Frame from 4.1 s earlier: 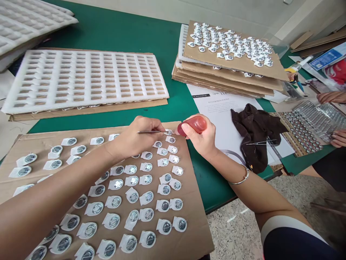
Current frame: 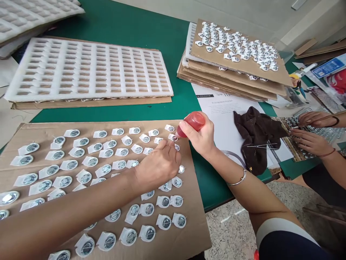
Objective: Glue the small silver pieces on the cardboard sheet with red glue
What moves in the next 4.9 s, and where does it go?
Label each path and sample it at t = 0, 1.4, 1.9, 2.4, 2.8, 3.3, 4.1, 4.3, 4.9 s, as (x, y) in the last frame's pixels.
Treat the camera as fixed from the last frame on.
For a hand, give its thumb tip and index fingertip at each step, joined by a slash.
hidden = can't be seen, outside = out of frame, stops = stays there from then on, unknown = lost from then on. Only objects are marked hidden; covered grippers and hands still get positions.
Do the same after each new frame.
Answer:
red glue squeeze bottle: (192, 123) (193, 122) (196, 123) (197, 126) (197, 127) stops
left hand: (174, 154)/(172, 157) (171, 153)/(170, 156) (165, 151)/(167, 159) (169, 148)/(177, 149) (168, 149)/(175, 151) (168, 148)/(176, 150) (170, 147)/(176, 149) stops
right hand: (179, 123)/(186, 123) (181, 122)/(189, 121) (181, 126)/(190, 123) (181, 129)/(190, 126) (181, 131)/(190, 126) (182, 131)/(191, 127) (186, 127)/(194, 126) (186, 128)/(194, 126) (184, 129)/(193, 128)

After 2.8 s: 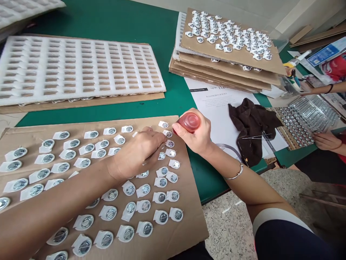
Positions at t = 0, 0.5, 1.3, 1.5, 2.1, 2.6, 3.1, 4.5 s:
red glue squeeze bottle: (189, 122) (189, 122) (191, 121) (190, 121) (190, 123) (190, 123) (189, 123) (194, 116)
metal tweezers: hidden hidden hidden hidden (150, 149) (149, 145) (149, 143) (150, 137)
left hand: (161, 145)/(168, 147) (160, 145)/(169, 146) (162, 144)/(170, 145) (162, 144)/(170, 145) (163, 142)/(170, 143) (159, 142)/(166, 145) (159, 142)/(166, 144) (163, 136)/(165, 139)
right hand: (172, 127)/(182, 122) (173, 127)/(182, 122) (178, 123)/(186, 121) (177, 123)/(186, 121) (175, 125)/(184, 123) (174, 126)/(183, 124) (174, 127)/(183, 125) (192, 111)/(190, 115)

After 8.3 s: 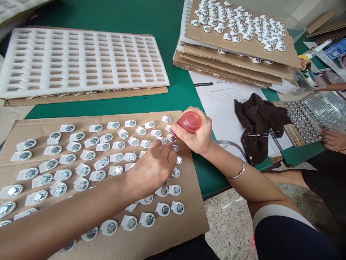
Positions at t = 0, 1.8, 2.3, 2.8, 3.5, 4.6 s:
right hand: (170, 129)/(182, 122) (172, 134)/(184, 124) (172, 135)/(184, 125) (172, 134)/(184, 125) (173, 135)/(185, 127) (177, 129)/(188, 124)

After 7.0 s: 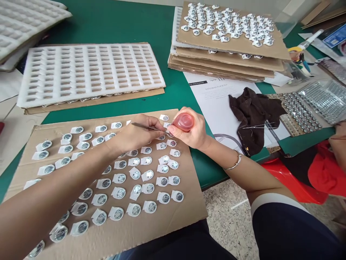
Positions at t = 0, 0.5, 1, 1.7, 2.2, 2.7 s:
red glue squeeze bottle: (183, 121) (185, 123) (184, 124) (200, 108) (190, 113) (187, 114)
metal tweezers: (148, 127) (150, 117) (151, 116) (137, 129) hidden hidden
left hand: (166, 134)/(164, 135) (167, 130)/(165, 128) (166, 129)/(165, 128) (159, 130)/(158, 129) (163, 151)/(170, 153) (166, 149)/(168, 153)
right hand: (167, 131)/(177, 122) (170, 130)/(178, 122) (167, 133)/(176, 122) (197, 100)/(193, 107) (180, 111)/(186, 112) (174, 116)/(181, 113)

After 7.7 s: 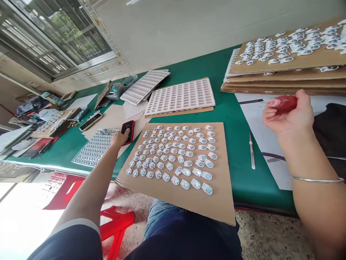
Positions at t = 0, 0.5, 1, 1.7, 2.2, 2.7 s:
red glue squeeze bottle: (284, 104) (281, 108) (275, 109) (277, 108) (278, 108) (285, 99)
left hand: (127, 131)/(122, 132) (123, 135)/(114, 130) (119, 140)/(121, 129) (112, 143)/(113, 132) (106, 139)/(102, 129) (223, 140)/(228, 139)
right hand: (302, 91)/(281, 100) (298, 95)/(282, 101) (290, 98)/(276, 105) (293, 96)/(279, 103) (295, 95)/(280, 102) (304, 80)/(283, 92)

